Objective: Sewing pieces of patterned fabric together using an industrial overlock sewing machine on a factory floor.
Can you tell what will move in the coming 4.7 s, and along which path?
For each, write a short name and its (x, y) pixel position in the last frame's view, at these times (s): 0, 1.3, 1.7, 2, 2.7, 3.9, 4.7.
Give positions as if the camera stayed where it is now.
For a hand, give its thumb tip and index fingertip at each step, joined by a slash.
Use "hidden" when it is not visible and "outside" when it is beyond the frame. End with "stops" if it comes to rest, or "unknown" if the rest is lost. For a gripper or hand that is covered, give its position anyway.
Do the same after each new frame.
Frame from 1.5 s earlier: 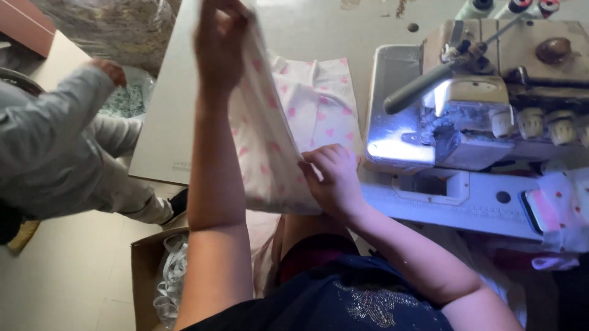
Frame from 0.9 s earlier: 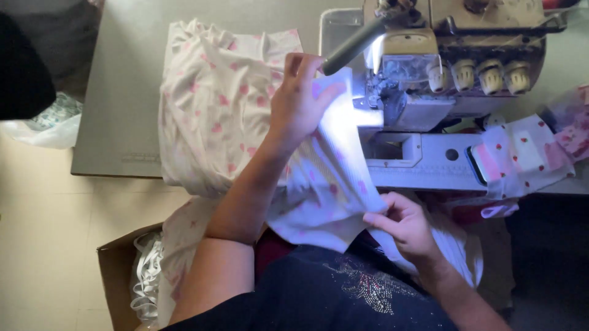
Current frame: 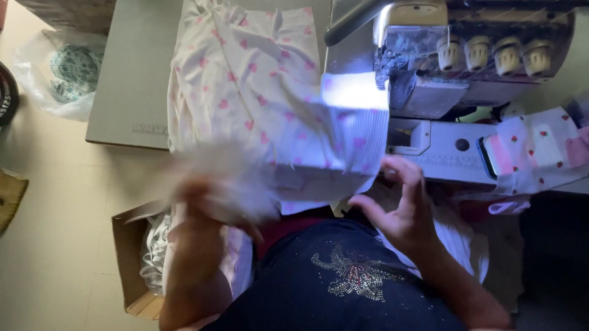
white ribbed fabric piece with pink hearts: (327, 147) (347, 146) (353, 140) (350, 132) (338, 130) (333, 131) (385, 174)
left hand: (191, 194)/(222, 185) (373, 78)/(370, 72) (369, 73)/(369, 70) (367, 47)/(370, 33) (357, 196)/(357, 192) (346, 91)/(345, 88) (350, 199)/(392, 191)
right hand: (353, 205)/(387, 163) (374, 146)/(376, 145) (380, 150)/(381, 149) (369, 148)/(373, 157) (367, 193)/(366, 187) (382, 117)/(374, 110) (490, 233)/(485, 139)

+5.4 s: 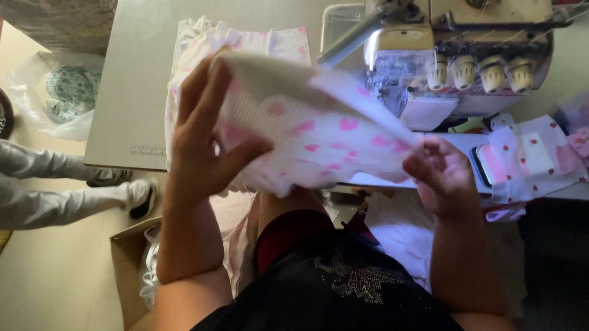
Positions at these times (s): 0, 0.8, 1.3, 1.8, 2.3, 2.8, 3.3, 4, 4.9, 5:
white ribbed fabric piece with pink hearts: (313, 124) (331, 164) (339, 158) (342, 152) (330, 138) (337, 144) (325, 149) (329, 149) (361, 204) (368, 217)
left hand: (270, 141)/(221, 68) (368, 114)/(363, 108) (359, 100)/(359, 99) (357, 73)/(344, 66) (342, 202)/(342, 198) (358, 217)/(361, 215) (348, 216)/(355, 214) (348, 117)/(353, 100) (274, 154)/(268, 155) (241, 188)/(235, 192)
right hand: (411, 164)/(410, 150) (345, 174)/(346, 180) (368, 175)/(365, 179) (379, 157)/(372, 171) (389, 194)/(358, 190) (369, 208)/(367, 203) (371, 228)/(386, 243) (379, 113)/(373, 139) (448, 227)/(459, 232) (492, 230)/(477, 234)

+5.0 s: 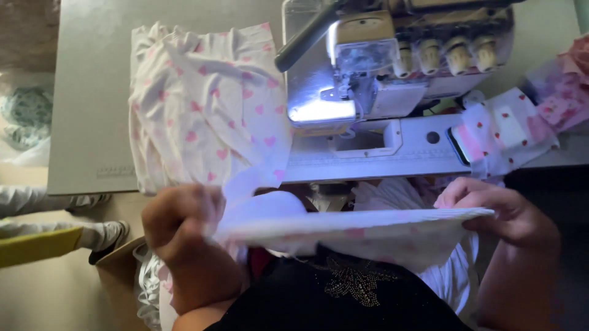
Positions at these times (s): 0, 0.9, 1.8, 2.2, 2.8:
white ribbed fabric piece with pink hearts: (345, 230) (342, 240) (285, 226) (277, 243) (232, 239)
left hand: (203, 224)/(199, 226) (347, 224)/(343, 176) outside (318, 196)/(324, 183) (246, 183)/(232, 175)
right hand: (472, 223)/(458, 228) (348, 213)/(346, 204) (330, 162)/(320, 159) (325, 191)/(318, 174) (256, 243)/(263, 224)

